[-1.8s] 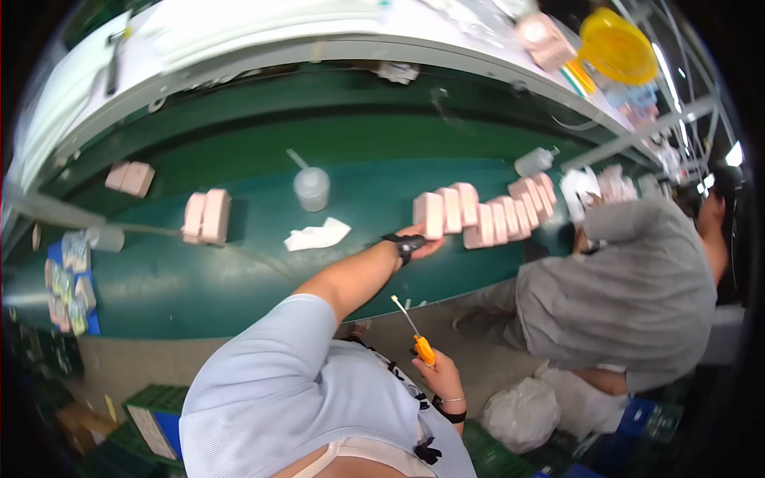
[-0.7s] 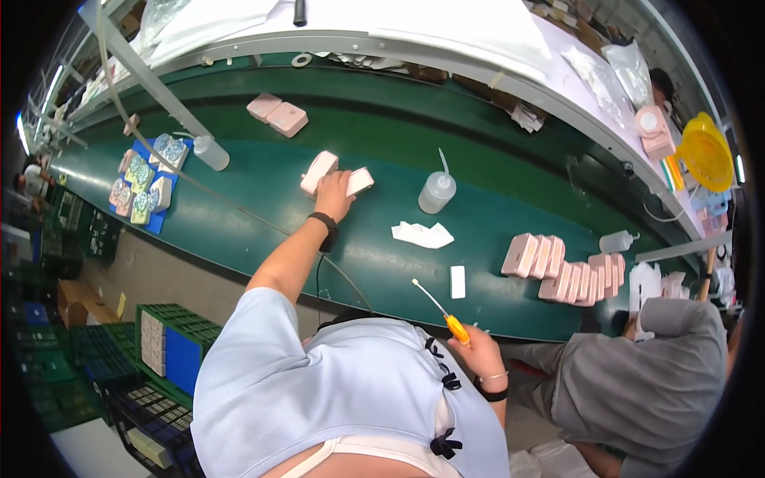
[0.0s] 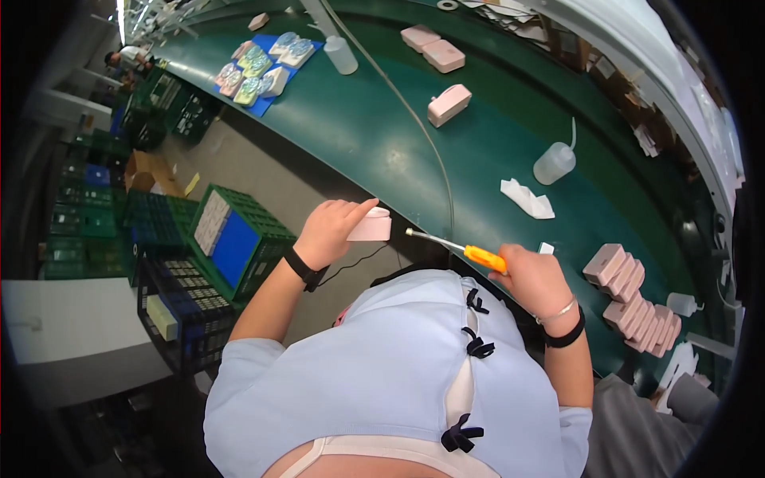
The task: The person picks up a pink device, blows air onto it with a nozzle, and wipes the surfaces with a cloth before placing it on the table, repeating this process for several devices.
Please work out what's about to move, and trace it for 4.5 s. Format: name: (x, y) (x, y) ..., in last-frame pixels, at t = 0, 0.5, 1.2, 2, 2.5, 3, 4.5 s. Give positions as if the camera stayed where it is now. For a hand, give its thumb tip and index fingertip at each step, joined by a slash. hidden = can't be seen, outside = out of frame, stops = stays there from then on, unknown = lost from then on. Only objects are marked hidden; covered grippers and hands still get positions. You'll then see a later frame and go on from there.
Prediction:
orange air nozzle: (483, 257) (456, 260) (446, 254) (439, 272) (501, 282) (542, 341) (508, 374)
pink device: (369, 225) (340, 270) (332, 275) (322, 258) (350, 227) (432, 197) (587, 255)
left hand: (352, 232)/(372, 203) (333, 272)/(341, 247) (319, 278)/(344, 271) (313, 259)/(322, 251) (353, 240)/(319, 210) (416, 205)/(406, 173) (505, 148)/(504, 153)
right hand: (494, 274)/(509, 262) (469, 273)/(482, 260) (464, 270)/(471, 256) (457, 277)/(463, 266) (500, 301)/(512, 288) (530, 351)/(536, 343) (495, 374)/(498, 376)

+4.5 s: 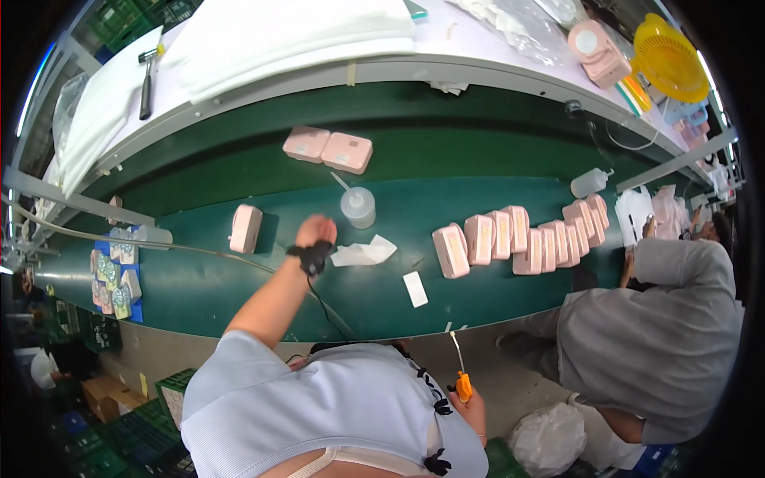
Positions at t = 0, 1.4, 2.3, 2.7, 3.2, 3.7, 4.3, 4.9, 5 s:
orange air nozzle: (463, 385) (443, 381) (417, 374) (340, 457) outside (320, 476) (492, 354) (490, 352) (489, 364)
pink device: (306, 143) (306, 143) (268, 176) (229, 371) (251, 417) (240, 418) (296, 410) (348, 384) (351, 382)
left hand: (318, 214)/(321, 218) (319, 189)/(299, 176) (296, 202)/(261, 146) (261, 349)/(221, 317) (266, 409)/(243, 368) (251, 416)/(234, 371) (315, 387)/(262, 351) (350, 370)/(339, 317) (352, 368)/(345, 315)
right hand: (450, 395)/(456, 391) (443, 393)/(452, 393) (435, 364)/(446, 348) (405, 351)/(412, 339) (374, 371)/(376, 358) (381, 375)/(386, 363) (487, 322)/(494, 316) (474, 322)/(469, 325) (451, 335)/(448, 337)

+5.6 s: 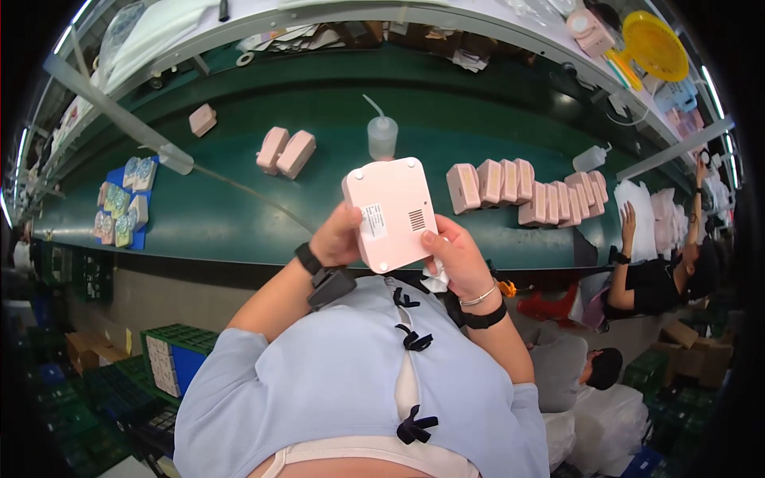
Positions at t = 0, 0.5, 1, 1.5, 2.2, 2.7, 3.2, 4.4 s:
pink device: (464, 188) (464, 188) (464, 188) (464, 188) (464, 188) (464, 188) (464, 188) (447, 197)
pink device: (390, 214) (369, 217) (355, 220) (351, 225) (355, 226) (355, 233) (344, 228) (448, 194)
white wiping cloth: (435, 278) (413, 217) (394, 225) (386, 219) (388, 217) (459, 238) (446, 264) (445, 234)
left hand: (369, 213)/(377, 158) (342, 206)/(381, 168) (342, 212)/(373, 177) (345, 221)/(366, 183) (347, 216)/(372, 200) (328, 215)/(377, 202) (312, 218)/(359, 196) (310, 224)/(322, 224)
right hand: (423, 235)/(413, 220) (437, 238)/(431, 224) (402, 269)/(389, 246) (393, 267)/(376, 243) (396, 262)/(376, 242) (474, 228)/(465, 221) (436, 239)/(435, 251) (460, 216)/(443, 203)

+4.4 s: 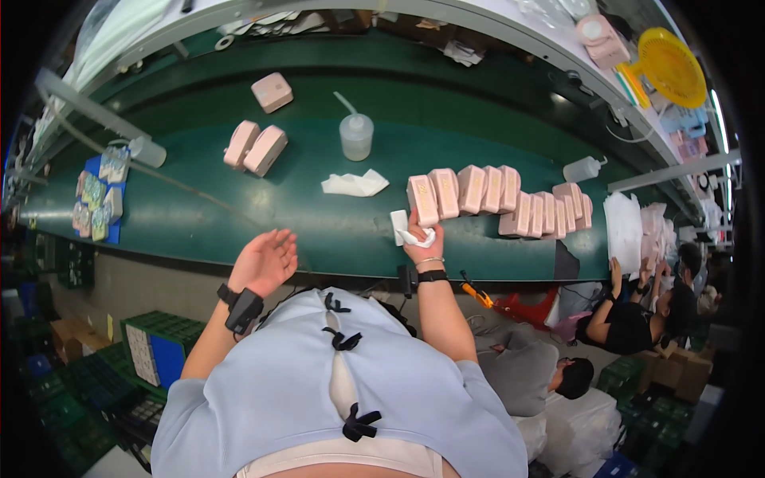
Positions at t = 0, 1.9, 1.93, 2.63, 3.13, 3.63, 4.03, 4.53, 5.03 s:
orange air nozzle: (477, 294) (488, 291) (491, 292) (326, 356) (299, 350) (308, 356) (307, 346) (303, 343) (313, 347)
pink device: (422, 200) (439, 206) stops
pink device: (422, 200) (439, 206) stops
pink device: (271, 92) (288, 113) (284, 125) (231, 317) (242, 339) (256, 350) (264, 359) (225, 349) (229, 341)
left hand: (271, 232)/(285, 232) (290, 159)/(256, 82) (288, 171)/(253, 94) (255, 334)/(222, 302) (253, 360)/(248, 321) (267, 372)/(255, 324) (266, 379)/(254, 329) (220, 365)/(231, 327) (253, 348)/(205, 322)
right hand: (436, 220)/(418, 206) (467, 291)/(469, 289) (471, 291)/(475, 289) (364, 330)/(374, 310) (342, 325)/(350, 301) (346, 325)/(351, 302) (341, 315)/(346, 292) (336, 322)/(342, 299) (347, 330)/(349, 307)

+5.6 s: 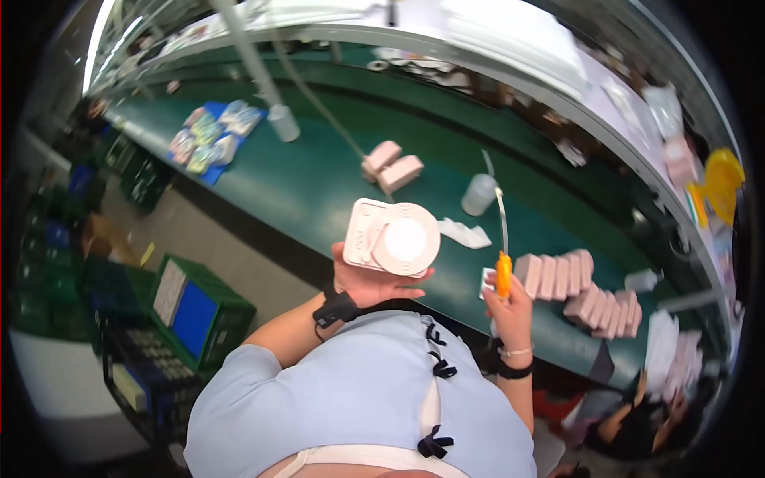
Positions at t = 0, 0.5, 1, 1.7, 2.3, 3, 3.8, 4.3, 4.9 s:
orange air nozzle: (503, 274) (495, 252) (500, 258) (475, 270) (519, 361) (531, 358) stops
pink device: (391, 238) (436, 259) (446, 269) (425, 286) (424, 236) (469, 245) (462, 252) (461, 258) (460, 260)
white wiping cloth: hidden (483, 311) (487, 318) (490, 355) (492, 370) (450, 276) (451, 284) (437, 281) (435, 282)
left hand: (345, 243)/(416, 231) (391, 245)/(460, 257) (409, 246)/(463, 271) (425, 279)/(435, 281) (406, 231)/(428, 223) (463, 242)/(473, 227) (461, 249)/(473, 237) (458, 256)/(471, 244) (458, 255)/(469, 244)
right hand: (485, 291)/(489, 282) (475, 269)/(477, 262) (478, 283)/(479, 271) (455, 303)/(468, 282) (509, 354)/(514, 355) (460, 300)/(461, 292) (442, 310)/(439, 300) (434, 311)/(430, 301) (433, 308)/(427, 299)

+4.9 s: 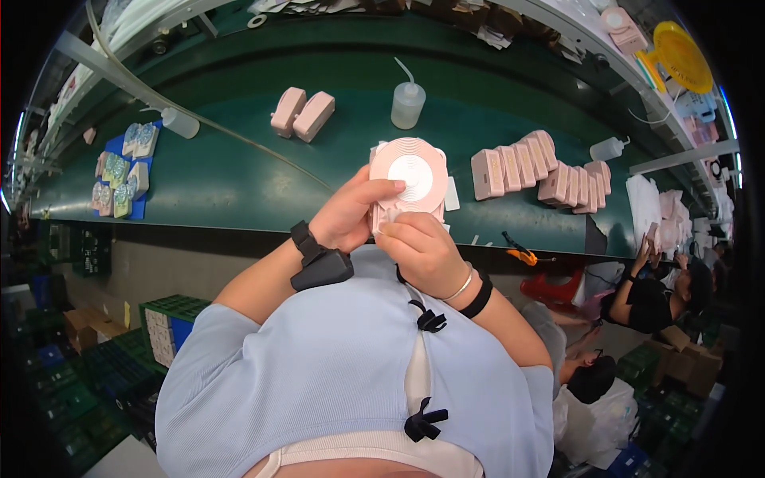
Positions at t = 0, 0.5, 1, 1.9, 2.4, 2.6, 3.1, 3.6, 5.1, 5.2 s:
pink device: (408, 186) (395, 172) (368, 153) (326, 176) (328, 165) (324, 167) (331, 179) (343, 186) (302, 168) (292, 171)
white wiping cloth: (390, 221) (445, 217) (477, 229) (461, 216) (449, 208) (444, 206) (460, 214) (459, 217) (409, 246) (454, 257)
white rectangular buffing block: (452, 194) (452, 194) (452, 194) (453, 187) (382, 215) (379, 208) (386, 212) (392, 212) (445, 196) (445, 196)
left hand: (403, 183)/(411, 164) (385, 171)/(393, 146) (358, 158)/(361, 127) (323, 182)/(314, 159) (331, 177)/(306, 147) (332, 180)/(308, 149) (340, 187)/(320, 158) (348, 186)/(338, 162) (315, 167)/(342, 166) (305, 170)/(330, 168)
right hand: (399, 250)/(388, 244) (454, 233)/(451, 226) (497, 213)/(497, 205) (447, 205)/(460, 181) (396, 244)/(368, 212) (394, 246)/(364, 216) (401, 248)/(372, 220) (405, 248)/(379, 222) (422, 240)/(403, 235) (456, 239)/(445, 234)

